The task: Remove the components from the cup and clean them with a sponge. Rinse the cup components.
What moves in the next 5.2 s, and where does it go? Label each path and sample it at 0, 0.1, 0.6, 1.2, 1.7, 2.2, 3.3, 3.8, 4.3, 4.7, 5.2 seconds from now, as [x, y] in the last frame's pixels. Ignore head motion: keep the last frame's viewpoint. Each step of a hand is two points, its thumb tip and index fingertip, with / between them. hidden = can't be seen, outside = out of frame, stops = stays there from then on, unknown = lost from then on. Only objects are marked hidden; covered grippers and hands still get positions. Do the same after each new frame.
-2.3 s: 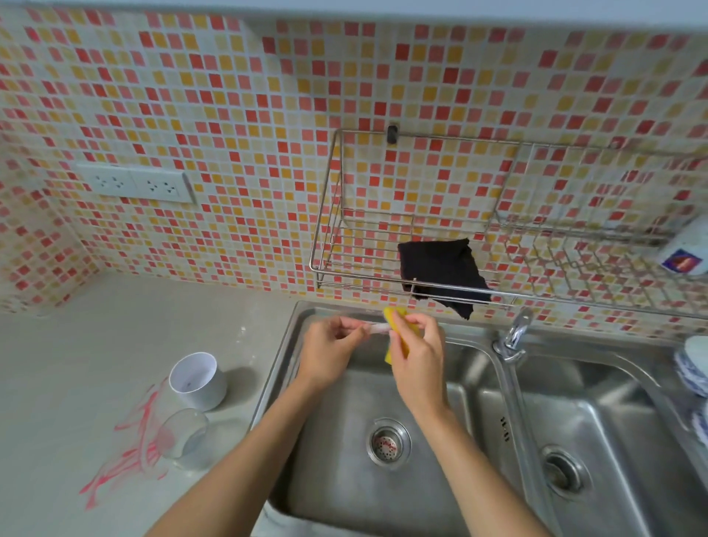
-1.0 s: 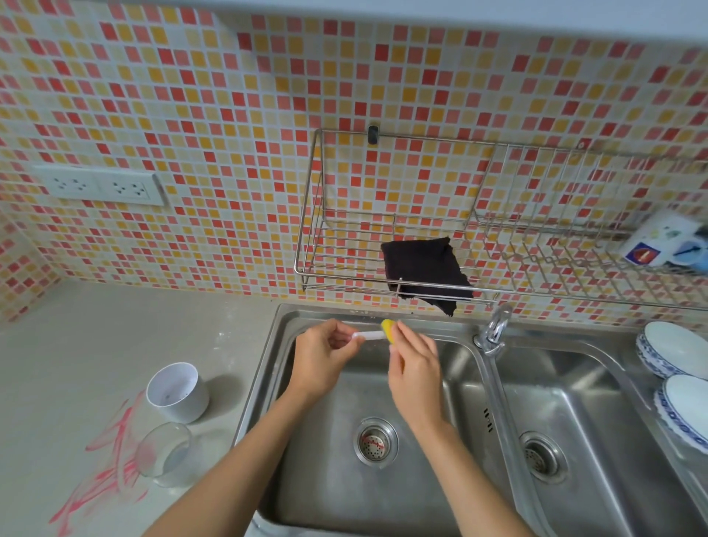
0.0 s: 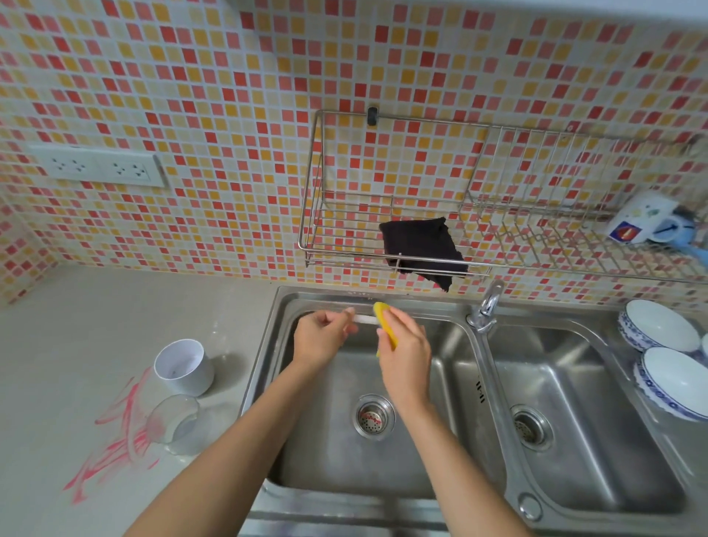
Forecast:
yellow sponge: [385, 323] [363, 333] [376, 342] [400, 322] [456, 334] [454, 341] [504, 389] [474, 371] [470, 370] [479, 359] [487, 344]
thin white tube: [364, 319] [364, 323] [363, 343] [377, 324] [416, 322] [438, 333] [474, 332] [428, 339] [379, 358] [385, 357] [376, 358]
left hand: [352, 309]/[352, 331] [349, 314]/[352, 336] [352, 327]/[356, 352] [368, 324]/[363, 332] [399, 320]/[401, 336] [435, 330]/[436, 335] [476, 334]/[475, 331] [431, 339]/[428, 337] [384, 362]/[382, 359] [389, 361]/[387, 357] [381, 360]/[379, 358]
right hand: [380, 333]/[380, 305] [364, 344]/[361, 316] [376, 356]/[371, 331] [399, 331]/[394, 307] [457, 343]/[456, 320] [458, 350]/[452, 326] [512, 382]/[511, 365] [466, 353]/[464, 345] [466, 347]/[461, 349] [474, 339]/[468, 335] [485, 325]/[484, 314]

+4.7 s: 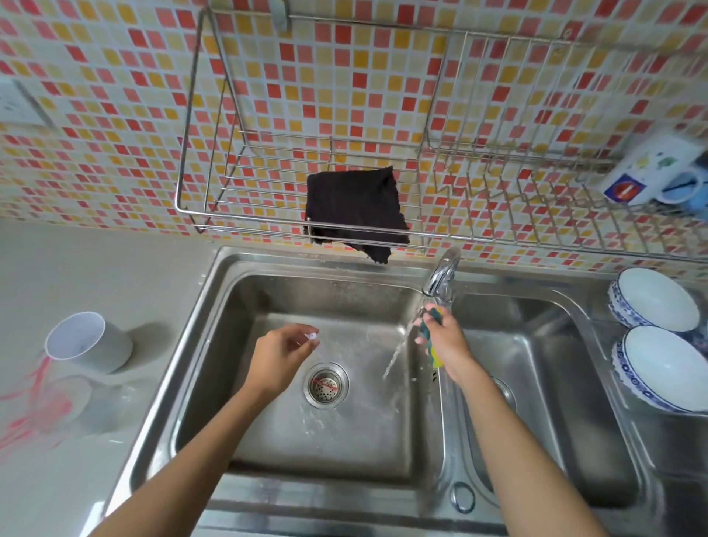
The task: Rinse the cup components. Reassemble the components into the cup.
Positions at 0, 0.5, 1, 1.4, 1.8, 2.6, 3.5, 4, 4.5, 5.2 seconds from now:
yellow sponge: [431, 335] [445, 318] [377, 394] [389, 393] [315, 273] [254, 174] [261, 189] stops
thin white tube: [313, 335] [303, 336] [304, 381] [276, 394] [241, 333] [72, 289] [54, 334] [68, 328] [65, 339] [100, 340]
white cup-shaped top: [90, 342] [90, 342] [90, 342] [90, 342] [90, 342] [90, 342] [86, 340] [88, 339] [88, 339] [124, 344]
left hand: [316, 341]/[316, 335] [309, 339]/[307, 336] [302, 382]/[304, 374] [280, 394]/[279, 387] [233, 325]/[233, 318] [60, 285]/[65, 284] [47, 323]/[54, 318] [60, 323]/[70, 315] [50, 322]/[64, 321] [38, 434]/[34, 365]
right hand: [427, 314]/[422, 308] [443, 297]/[446, 283] [375, 394]/[377, 393] [383, 404]/[382, 395] [296, 265]/[320, 251] [224, 166]/[238, 183] [79, 374]/[88, 319] [68, 373]/[92, 319] [69, 375]/[96, 319] [124, 372]/[135, 322]

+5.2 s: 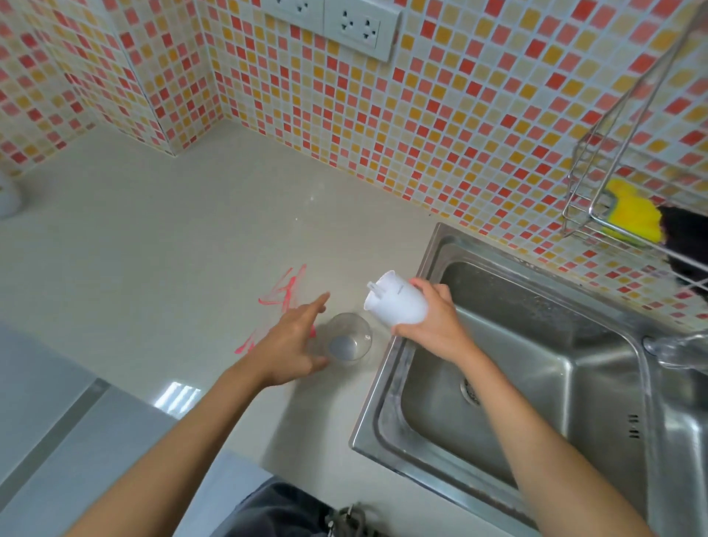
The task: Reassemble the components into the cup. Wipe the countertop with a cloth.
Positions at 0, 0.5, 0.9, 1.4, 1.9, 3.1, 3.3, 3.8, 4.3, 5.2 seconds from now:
thin white tube: [375, 289] [367, 307] hidden hidden hidden hidden hidden hidden hidden hidden
white cup-shaped top: [396, 301] [400, 309] [352, 309] [354, 308] [352, 311] [349, 311] [349, 311] [349, 311] [349, 311] [355, 311]
clear plastic cup: [346, 338] [357, 314] [338, 318] [333, 330] [333, 332] hidden hidden [418, 365] [418, 365] [325, 320]
black cloth: [687, 246] [687, 246] [687, 246] [687, 246] [687, 246] [687, 246] [687, 246] outside [684, 230] [373, 370]
left hand: [328, 359]/[327, 293] [361, 340]/[348, 291] [360, 345]/[330, 275] [354, 345]/[351, 296] [357, 344]/[347, 298] [665, 314]/[683, 239] [695, 301]/[702, 222] [700, 304]/[696, 219] outside/[697, 225] [346, 350]/[348, 290]
right hand: [397, 329]/[407, 284] [412, 338]/[402, 281] [348, 326]/[342, 272] [336, 322]/[363, 288] [330, 327]/[360, 294] [688, 331]/outside outside [672, 248]/[679, 231] outside [355, 385]/[363, 377]

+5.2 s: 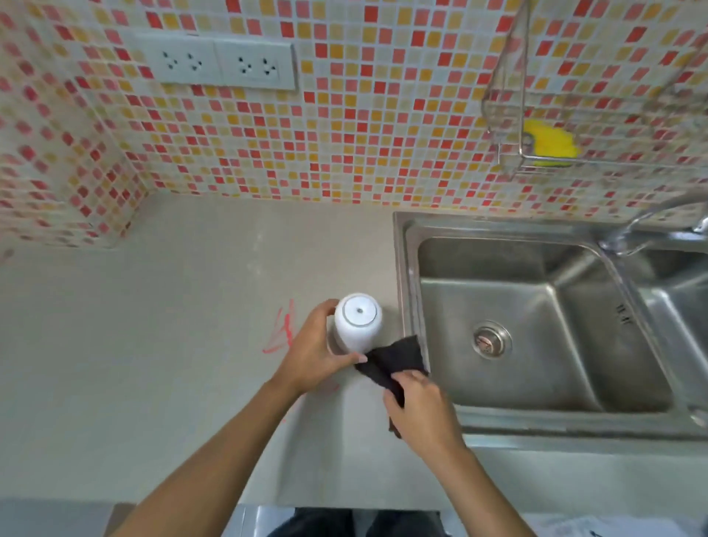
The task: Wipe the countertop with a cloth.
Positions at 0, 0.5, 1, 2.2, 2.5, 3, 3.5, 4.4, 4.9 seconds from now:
white cup-shaped top: [358, 321] [332, 291] [183, 266] [153, 270] [138, 271] [141, 275] [150, 257] [149, 259] [188, 253]
clear plastic cup: [337, 340] [319, 318] [200, 294] [178, 291] [169, 293] [172, 292] [180, 282] [175, 290] [208, 281]
black cloth: [396, 369] [372, 407] [316, 302] [281, 263] [250, 376] [293, 254] [375, 281] [331, 351] [296, 408]
left hand: [367, 360]/[345, 305] [348, 318]/[320, 273] [217, 283]/[165, 256] [192, 281]/[139, 264] [181, 280]/[127, 266] [182, 284]/[128, 270] [195, 271]/[141, 262] [194, 272]/[141, 262] [223, 269]/[174, 247]
right hand: [389, 388]/[392, 378] [343, 421]/[338, 384] [290, 302]/[297, 277] [251, 258]/[267, 237] [214, 378]/[227, 336] [267, 246]/[287, 227] [354, 268]/[369, 248] [305, 343]/[311, 311] [255, 430]/[259, 379]

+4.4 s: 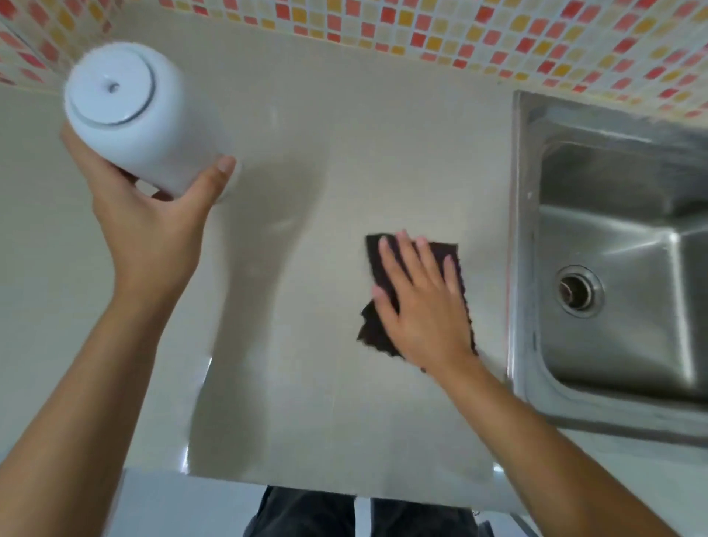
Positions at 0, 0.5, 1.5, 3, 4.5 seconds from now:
white cup-shaped top: [135, 113] [208, 112] [313, 172] [348, 199] [348, 199]
clear plastic cup: [190, 184] [247, 175] [316, 222] [351, 246] hidden
black cloth: [416, 299] [368, 374] [469, 256] [468, 309] outside
left hand: [223, 152]/[120, 117] [274, 152]/[180, 95] [358, 208]/[289, 150] [471, 261]/[460, 252] outside
right hand: [383, 284]/[393, 237] [313, 398]/[316, 328] [432, 245]/[458, 205] [549, 275]/[534, 270] outside

